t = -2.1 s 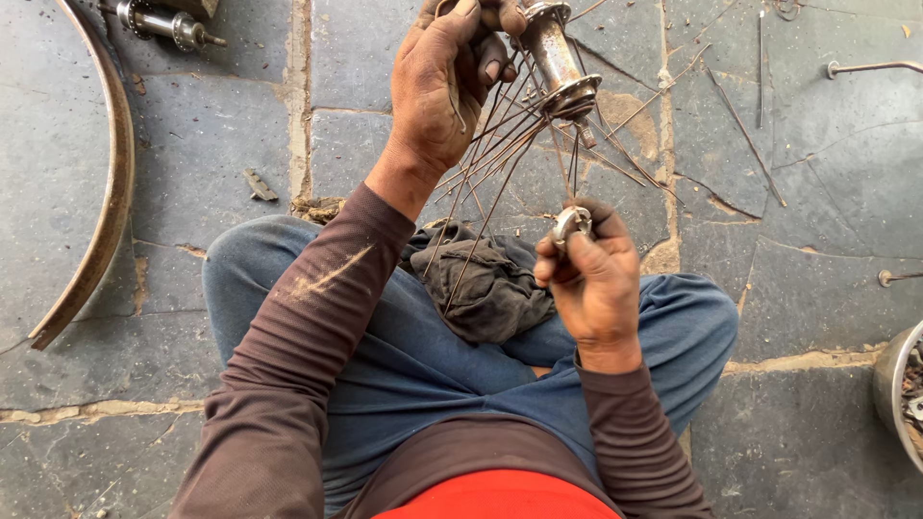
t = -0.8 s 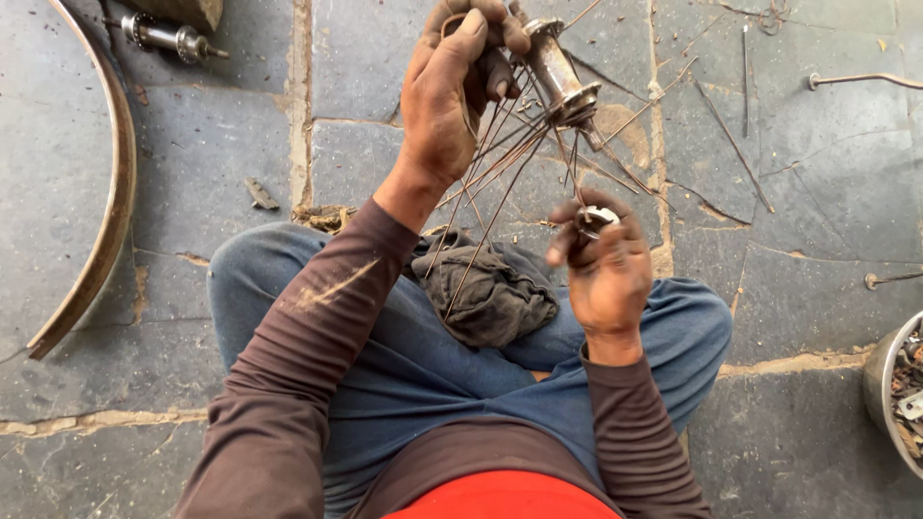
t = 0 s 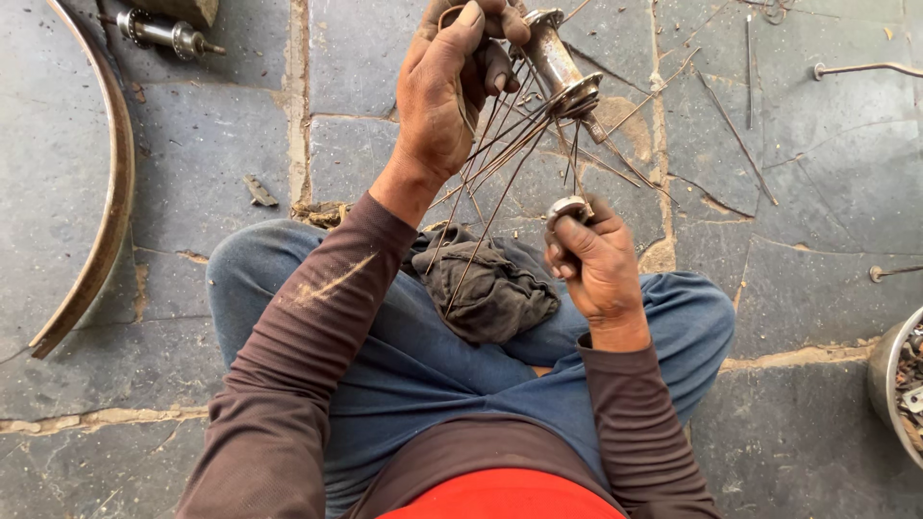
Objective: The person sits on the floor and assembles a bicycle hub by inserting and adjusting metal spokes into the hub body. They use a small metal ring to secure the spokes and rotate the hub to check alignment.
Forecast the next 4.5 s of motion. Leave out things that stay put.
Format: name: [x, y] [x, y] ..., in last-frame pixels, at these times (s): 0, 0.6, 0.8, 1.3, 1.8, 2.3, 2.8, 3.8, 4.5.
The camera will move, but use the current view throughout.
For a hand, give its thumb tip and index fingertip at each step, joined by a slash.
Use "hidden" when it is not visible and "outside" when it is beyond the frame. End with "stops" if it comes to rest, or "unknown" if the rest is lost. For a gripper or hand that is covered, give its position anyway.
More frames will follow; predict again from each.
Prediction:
metal bicycle hub with spokes: [555, 63] [553, 65] [549, 64] [549, 68] [548, 65] [542, 65] [535, 54] stops
left hand: [463, 15]/[493, 8] [460, 16]/[490, 8] [458, 13]/[488, 8] [454, 16]/[483, 7] [456, 16]/[477, 5] [450, 17]/[476, 3] [443, 6]/[467, 9] [436, 3]/[461, 5] [436, 1]/[464, 1]
right hand: [566, 218]/[563, 211] [581, 234]/[574, 195] [574, 229]/[578, 198] [570, 232]/[568, 213] [614, 199]/[567, 208] [603, 197]/[561, 240] [550, 205]/[571, 201] [559, 216]/[578, 193] [613, 184]/[566, 235]

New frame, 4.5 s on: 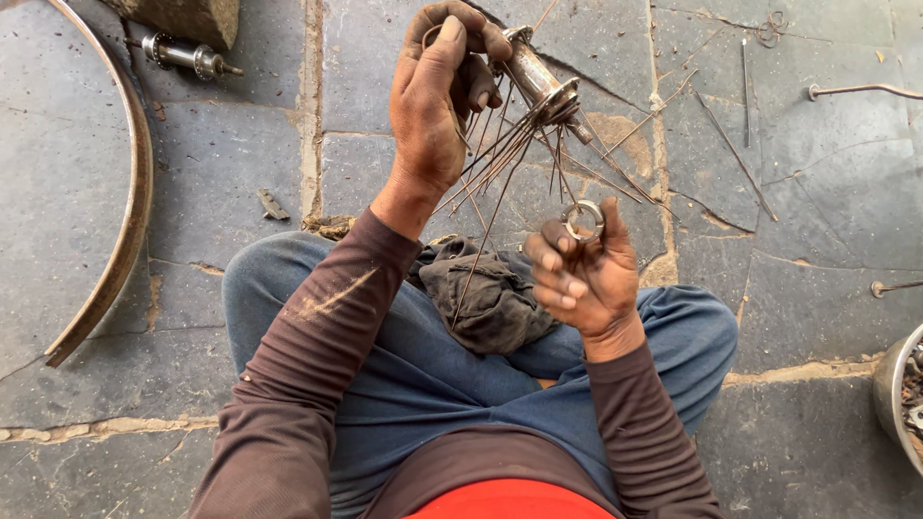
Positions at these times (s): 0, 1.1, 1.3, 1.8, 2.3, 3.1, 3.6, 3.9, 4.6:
right hand: [615, 198]/[571, 248] [592, 207]/[567, 219] [567, 218]/[580, 212] [610, 198]/[561, 237] [572, 229]/[569, 217] [567, 223]/[578, 220] [607, 202]/[551, 226] [610, 219]/[565, 208] [626, 210]/[562, 203]

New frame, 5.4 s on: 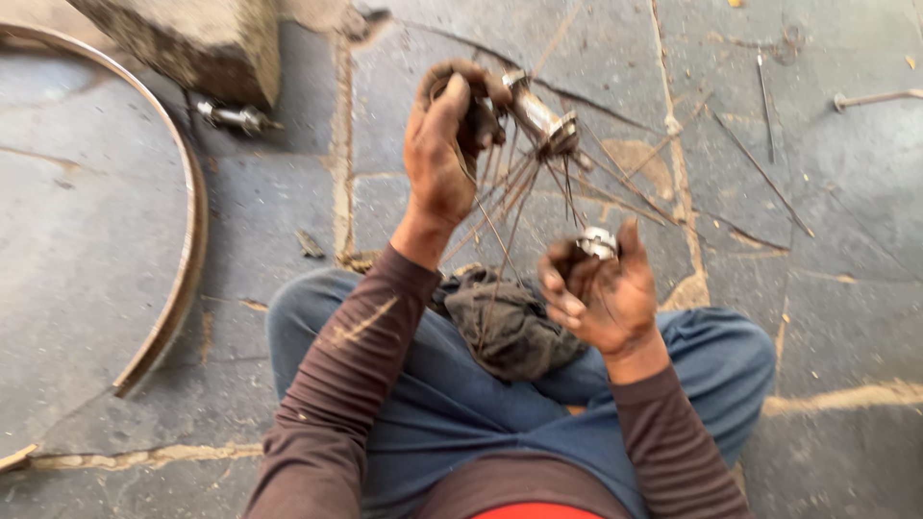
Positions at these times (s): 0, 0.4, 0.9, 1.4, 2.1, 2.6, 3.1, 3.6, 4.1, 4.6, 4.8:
right hand: [639, 220]/[562, 252] [581, 248]/[594, 236] [596, 240]/[586, 232] [631, 221]/[585, 250] [611, 218]/[561, 250] [627, 213]/[554, 243] [611, 239]/[599, 221] [586, 239]/[586, 239] [618, 226]/[572, 246] [634, 216]/[568, 257] [604, 236]/[581, 239]

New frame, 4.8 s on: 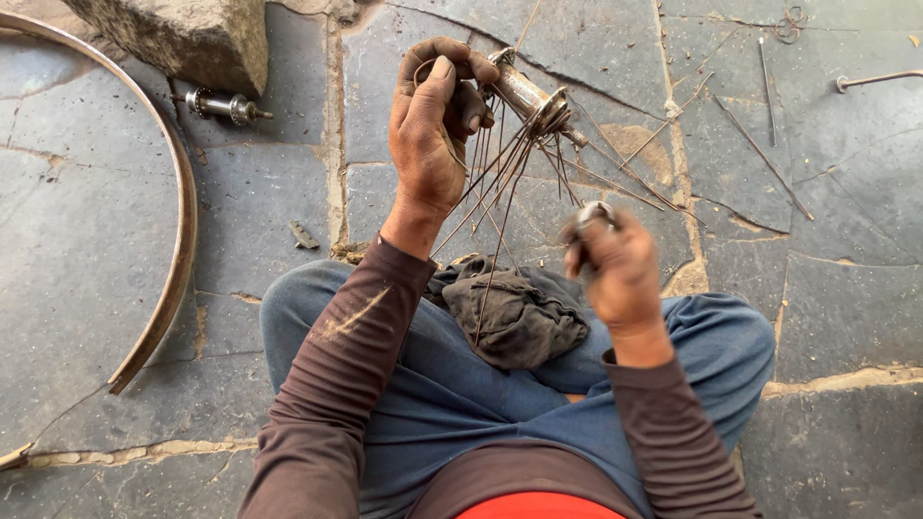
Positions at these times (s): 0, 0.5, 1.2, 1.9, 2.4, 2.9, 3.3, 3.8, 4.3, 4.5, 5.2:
small notched metal ring (spoke key): [594, 218] [594, 222] [595, 218] [585, 222] [582, 223] [583, 222] [582, 233] [592, 229] stops
right hand: [602, 224]/[579, 227] [626, 202]/[574, 244] [629, 205]/[581, 249] [585, 224]/[568, 227] [594, 218]/[584, 211] [608, 220]/[585, 200] [594, 233]/[582, 215] [600, 232]/[606, 213] [629, 207]/[583, 259] [573, 237]/[574, 238] [611, 229]/[588, 224]

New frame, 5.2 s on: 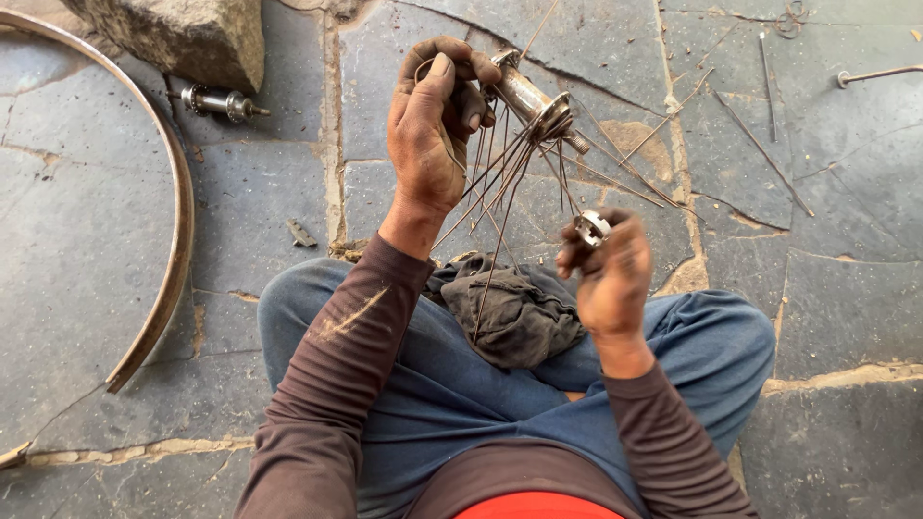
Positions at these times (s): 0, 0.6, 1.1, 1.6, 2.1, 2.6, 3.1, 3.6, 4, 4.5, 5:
metal bicycle hub with spokes: [525, 98] [537, 99] [530, 102] [526, 102] [528, 100] [529, 101] [521, 102] [509, 103] [494, 103] [461, 105] [471, 104]
small notched metal ring (spoke key): [591, 228] [598, 230] [584, 228] [595, 230] [596, 230] [598, 225] [588, 231] [579, 221] [563, 222] [505, 259] [557, 223]
left hand: [439, 65]/[459, 52] [442, 65]/[472, 47] [435, 61]/[463, 60] [435, 59]/[461, 61] [434, 59]/[463, 60] [435, 59]/[463, 58] [426, 64]/[454, 63] [415, 69]/[441, 66] [399, 72]/[424, 69] [368, 68]/[393, 77] [380, 74]/[402, 74]
right hand: [610, 227]/[587, 222] [575, 226]/[594, 222] [590, 224]/[574, 238] [625, 213]/[576, 250] [634, 207]/[566, 250] [642, 204]/[563, 242] [626, 223]/[555, 247] [617, 222]/[534, 246] [594, 208]/[552, 254] [515, 235]/[495, 246] [559, 230]/[553, 209]

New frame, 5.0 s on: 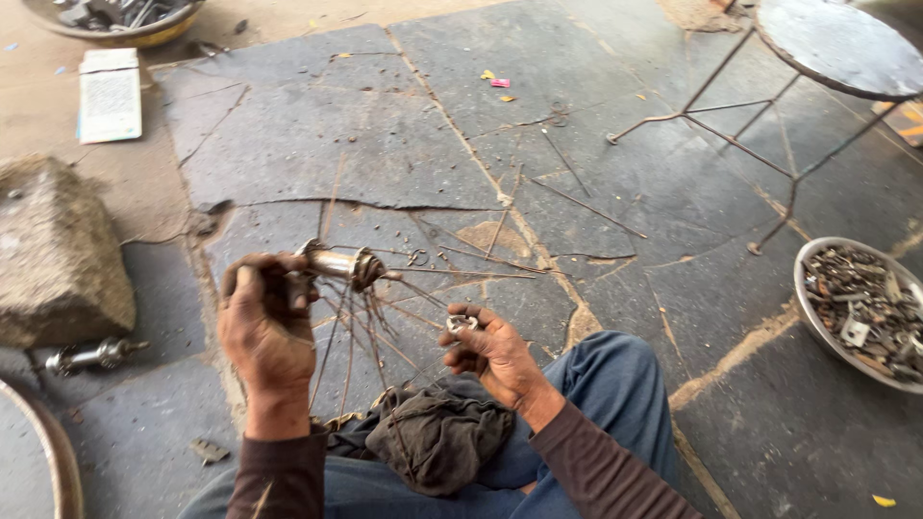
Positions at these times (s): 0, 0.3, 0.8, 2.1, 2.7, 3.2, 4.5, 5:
metal bicycle hub with spokes: [337, 264] [360, 252] [366, 248] [410, 226] [416, 230] stops
small notched metal ring (spoke key): [461, 324] [458, 335] [474, 316] [513, 307] [521, 294] [516, 309] [518, 303] [527, 294]
left hand: [245, 272]/[265, 264] [263, 260]/[288, 254] [265, 252]/[292, 242] [326, 218]/[357, 212] [332, 219]/[362, 217] [333, 218]/[365, 216] [331, 217]/[363, 216] [336, 213]/[367, 210]
right hand: [464, 330]/[454, 313] [476, 314]/[456, 326] [490, 312]/[454, 294] [530, 279]/[496, 313] [512, 297]/[495, 307] [510, 318]/[491, 304] [538, 272]/[500, 308] [512, 299]/[507, 293]

